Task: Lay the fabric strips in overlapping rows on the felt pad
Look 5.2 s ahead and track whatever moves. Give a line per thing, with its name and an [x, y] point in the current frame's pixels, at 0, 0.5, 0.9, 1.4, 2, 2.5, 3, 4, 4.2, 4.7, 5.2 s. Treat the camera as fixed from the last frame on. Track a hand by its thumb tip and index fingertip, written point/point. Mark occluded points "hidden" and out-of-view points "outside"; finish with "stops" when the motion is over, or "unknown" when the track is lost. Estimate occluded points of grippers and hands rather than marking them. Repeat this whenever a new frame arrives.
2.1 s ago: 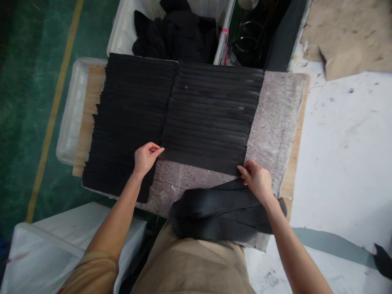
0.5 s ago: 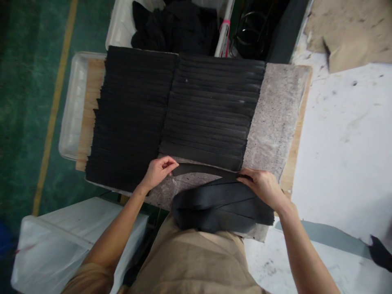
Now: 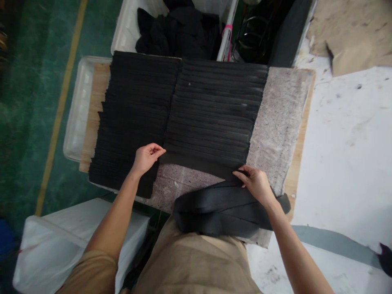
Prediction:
black fabric strip: hidden hidden hidden hidden hidden hidden [235, 212] [226, 212] [222, 210] [198, 187] [198, 176]
bunch of black fabric strips: [224, 210] [224, 210] [224, 210] [224, 210] [224, 210] [229, 212] [228, 224] [225, 234] stops
left hand: [165, 151]/[162, 152] [166, 148]/[162, 151] [166, 149]/[163, 151] [166, 149]/[162, 151] [178, 155]/[178, 152] [214, 178]/[224, 173] [214, 180]/[225, 176] [215, 217]/[221, 201] [204, 200]/[208, 196] [165, 172]/[164, 167] [163, 163]/[161, 160]
right hand: [234, 172]/[236, 174] [235, 168]/[241, 174] [237, 168]/[242, 172] [237, 168]/[242, 173] [236, 168]/[244, 170] [221, 195]/[223, 183] [218, 219]/[220, 205] [238, 215]/[231, 204] [241, 208]/[239, 208] [237, 192]/[239, 193] [238, 180]/[242, 187]

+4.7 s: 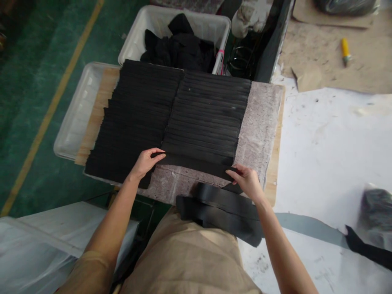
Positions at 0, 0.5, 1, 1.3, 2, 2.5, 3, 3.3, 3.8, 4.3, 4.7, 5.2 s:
black fabric strip: hidden hidden hidden hidden hidden hidden [202, 189] [200, 188] [207, 178] [201, 172] [196, 165] [195, 166]
left hand: [167, 156]/[165, 153] [165, 150]/[162, 149] [164, 149]/[158, 151] [163, 149]/[159, 151] [163, 149]/[159, 150] [164, 150]/[159, 151] [158, 152]/[158, 150] [159, 153]/[159, 151] [202, 191]/[207, 172] [179, 170]/[175, 170] [166, 157]/[161, 157] [163, 154]/[160, 154]
right hand: [227, 170]/[229, 174] [229, 164]/[232, 171] [228, 167]/[232, 169] [229, 167]/[232, 166] [230, 167]/[233, 163] [231, 167]/[232, 168] [203, 198]/[199, 186] [203, 195]/[199, 184] [213, 179]/[211, 178] [226, 179]/[226, 180] [225, 172]/[228, 177] [226, 171]/[231, 178]

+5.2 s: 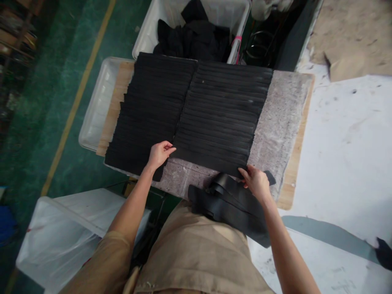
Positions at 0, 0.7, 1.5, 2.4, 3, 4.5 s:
bunch of black fabric strips: [230, 206] [230, 206] [234, 210] [249, 217] [249, 220] [249, 224]
black fabric strip: hidden hidden [270, 214] [272, 206] [294, 223] [343, 248]
left hand: [176, 149]/[172, 149] [176, 148]/[171, 147] [217, 201]/[220, 183] [228, 227]/[236, 206] [223, 223]/[228, 212] [227, 207]/[234, 205]
right hand: [240, 169]/[245, 177] [241, 169]/[246, 173] [233, 194]/[226, 185] [284, 219]/[280, 217] [295, 218]/[292, 210] [278, 191]/[274, 177]

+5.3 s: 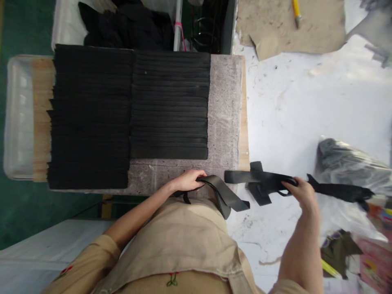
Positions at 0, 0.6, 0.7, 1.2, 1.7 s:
bunch of black fabric strips: [216, 191] [224, 186] [229, 183] [245, 179] [245, 179]
black fabric strip: [266, 177] [282, 177] stops
left hand: [205, 184]/[207, 183] [223, 186]/[221, 184] [221, 188]/[220, 186] [223, 177]/[217, 174] [224, 175]/[218, 172]
right hand: [282, 181]/[287, 184] [233, 185]/[228, 175] [240, 185]/[235, 180] [261, 178]/[258, 173] [234, 183]/[233, 172]

